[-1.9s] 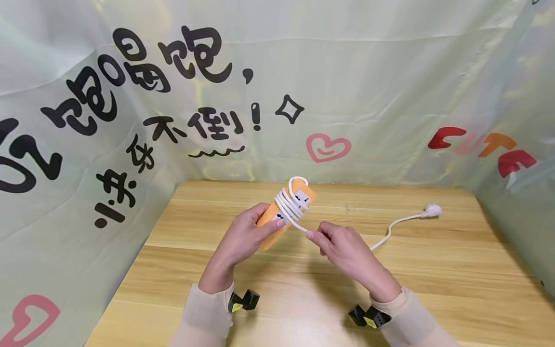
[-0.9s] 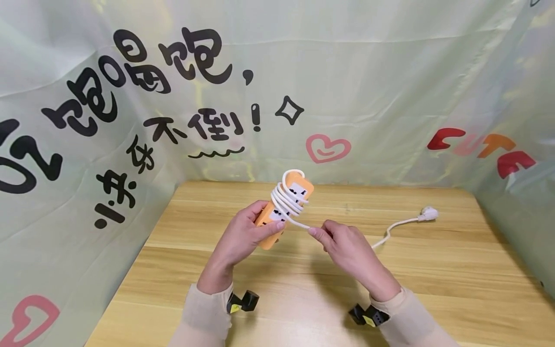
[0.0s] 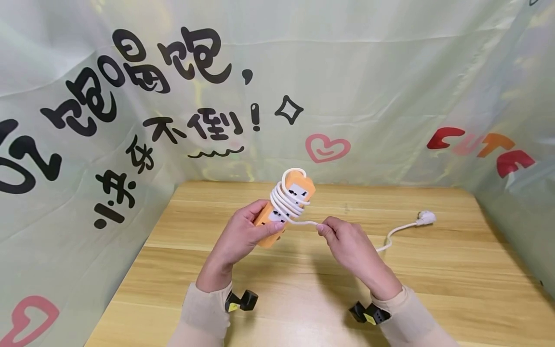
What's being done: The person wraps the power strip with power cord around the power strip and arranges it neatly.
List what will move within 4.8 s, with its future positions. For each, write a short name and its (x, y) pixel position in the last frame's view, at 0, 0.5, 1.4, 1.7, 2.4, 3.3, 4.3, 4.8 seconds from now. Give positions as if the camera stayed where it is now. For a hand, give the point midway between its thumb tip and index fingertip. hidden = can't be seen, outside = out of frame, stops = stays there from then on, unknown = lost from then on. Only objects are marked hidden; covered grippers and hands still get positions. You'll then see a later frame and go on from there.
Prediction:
orange power strip with white cord: (284, 209) (297, 233) (303, 275) (304, 272) (298, 238) (290, 212) stops
left hand: (287, 218) (296, 245) (296, 282) (297, 279) (293, 251) (287, 228) (285, 222) (286, 222)
right hand: (323, 232) (330, 235) (324, 247) (319, 247) (311, 239) (316, 237) stops

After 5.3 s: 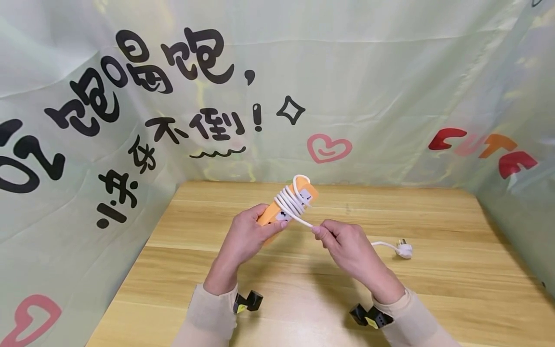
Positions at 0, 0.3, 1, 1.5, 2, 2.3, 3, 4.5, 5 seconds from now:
orange power strip with white cord: (288, 209) (284, 208) (291, 212) (292, 212) (292, 224) (302, 259) (304, 267) (289, 216) (290, 211)
left hand: (287, 220) (285, 219) (292, 223) (295, 224) (291, 236) (296, 269) (300, 276) (289, 227) (288, 224)
right hand: (320, 237) (318, 234) (318, 241) (323, 241) (324, 236) (333, 244) (317, 253) (311, 242) (313, 242)

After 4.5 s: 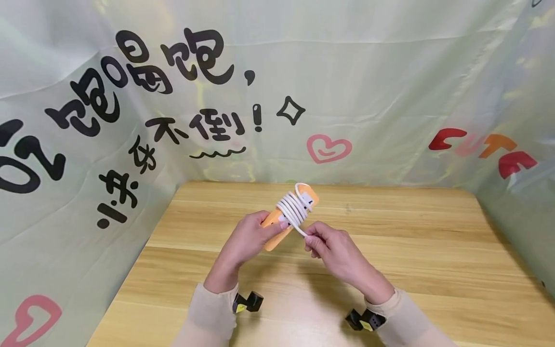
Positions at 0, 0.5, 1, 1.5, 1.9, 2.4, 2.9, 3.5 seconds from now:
orange power strip with white cord: (289, 216) (289, 211) (281, 200) (286, 209) (302, 279) (307, 272) (302, 237) (312, 242)
left hand: (289, 227) (288, 224) (279, 211) (283, 218) (296, 274) (308, 262) (301, 231) (313, 242)
right hand: (310, 242) (313, 242) (315, 242) (320, 235) (319, 247) (313, 250) (327, 226) (325, 230)

